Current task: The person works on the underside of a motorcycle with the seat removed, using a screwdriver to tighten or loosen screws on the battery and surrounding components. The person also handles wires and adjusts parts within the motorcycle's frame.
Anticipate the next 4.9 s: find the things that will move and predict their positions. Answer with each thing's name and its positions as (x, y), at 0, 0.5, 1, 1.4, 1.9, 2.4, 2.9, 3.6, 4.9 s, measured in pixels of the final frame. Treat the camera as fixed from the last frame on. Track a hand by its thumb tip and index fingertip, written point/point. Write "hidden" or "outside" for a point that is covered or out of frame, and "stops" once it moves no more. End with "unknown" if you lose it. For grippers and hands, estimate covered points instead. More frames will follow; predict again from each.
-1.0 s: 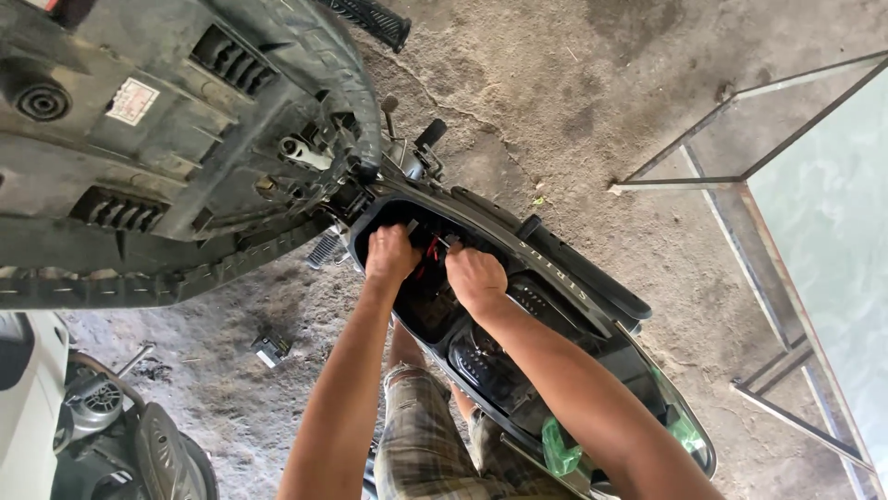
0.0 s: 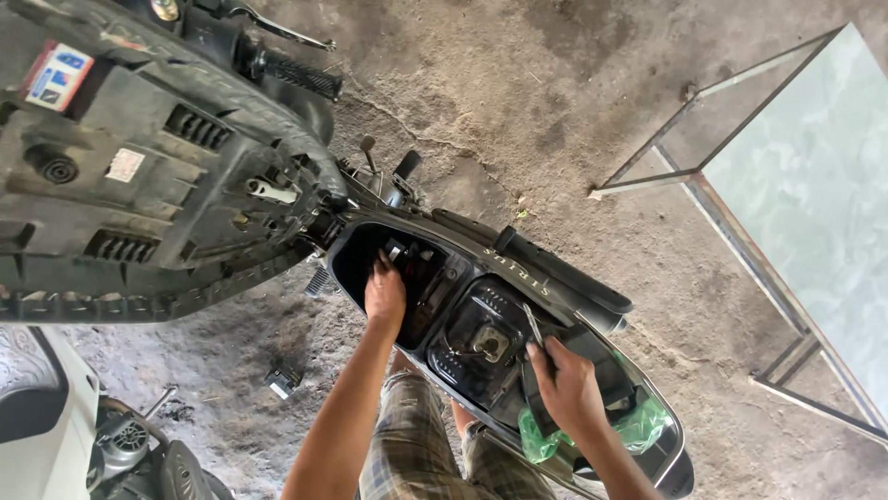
screwdriver: (538, 337) (591, 361) (614, 396) (619, 401) (646, 402) (589, 417) (581, 383) (520, 354) (508, 355)
black plastic battery cover: (577, 369) (562, 385) (574, 383) (567, 380) (403, 281) (402, 270) (397, 274) (398, 272) (406, 275)
green plastic bag: (597, 429) (597, 429) (597, 429) (597, 429) (581, 417) (587, 410) (587, 412) (594, 408) (594, 408)
left hand: (393, 275)/(378, 252) (398, 280)/(389, 266) (561, 361)/(535, 330) (534, 355)/(527, 346) (370, 264)/(362, 259) (387, 269)/(354, 243) (380, 288)/(363, 251) (377, 285)/(359, 248) (398, 281)/(389, 268)
right hand: (531, 350)/(545, 365) (580, 367)/(588, 381) (598, 407)/(618, 397) (599, 408)/(609, 399) (622, 403)/(628, 401) (569, 432)/(587, 417) (561, 392)/(579, 378) (507, 367)/(522, 355) (496, 370)/(510, 363)

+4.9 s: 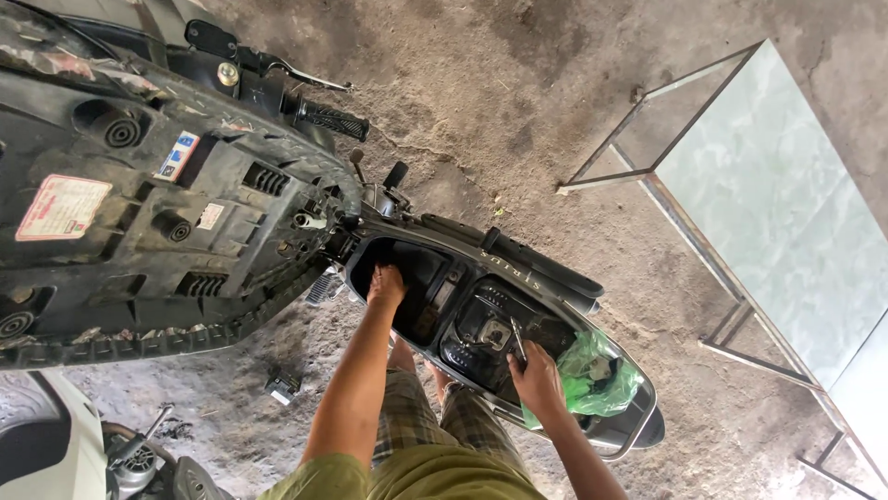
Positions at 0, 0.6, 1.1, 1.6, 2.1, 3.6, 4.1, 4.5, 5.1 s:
screwdriver: (518, 342) (520, 330) (498, 293) (500, 293) (501, 292) (532, 450) (531, 465) (517, 443) hidden
black plastic battery cover: (413, 278) (412, 277) (417, 277) (416, 273) (416, 276) (446, 303) (446, 303) hidden hidden
green plastic bag: (588, 379) (588, 379) (588, 379) (588, 379) (588, 379) (566, 468) (459, 318) (453, 310) (450, 320)
left hand: (404, 283)/(394, 272) (394, 271)/(380, 264) (412, 280)/(391, 250) (415, 287)/(395, 252) (423, 295)/(406, 261) (523, 470)/(532, 435) (443, 324)/(454, 304) (463, 361)/(471, 333) (414, 471)/(416, 440)
right hand: (509, 355)/(519, 348) (512, 343)/(521, 338) (491, 305)/(498, 300) (494, 301)/(497, 298) (494, 300)/(499, 301) (525, 464)/(530, 448) (525, 463)/(523, 453) (538, 429)/(537, 421) (525, 397)/(520, 402)

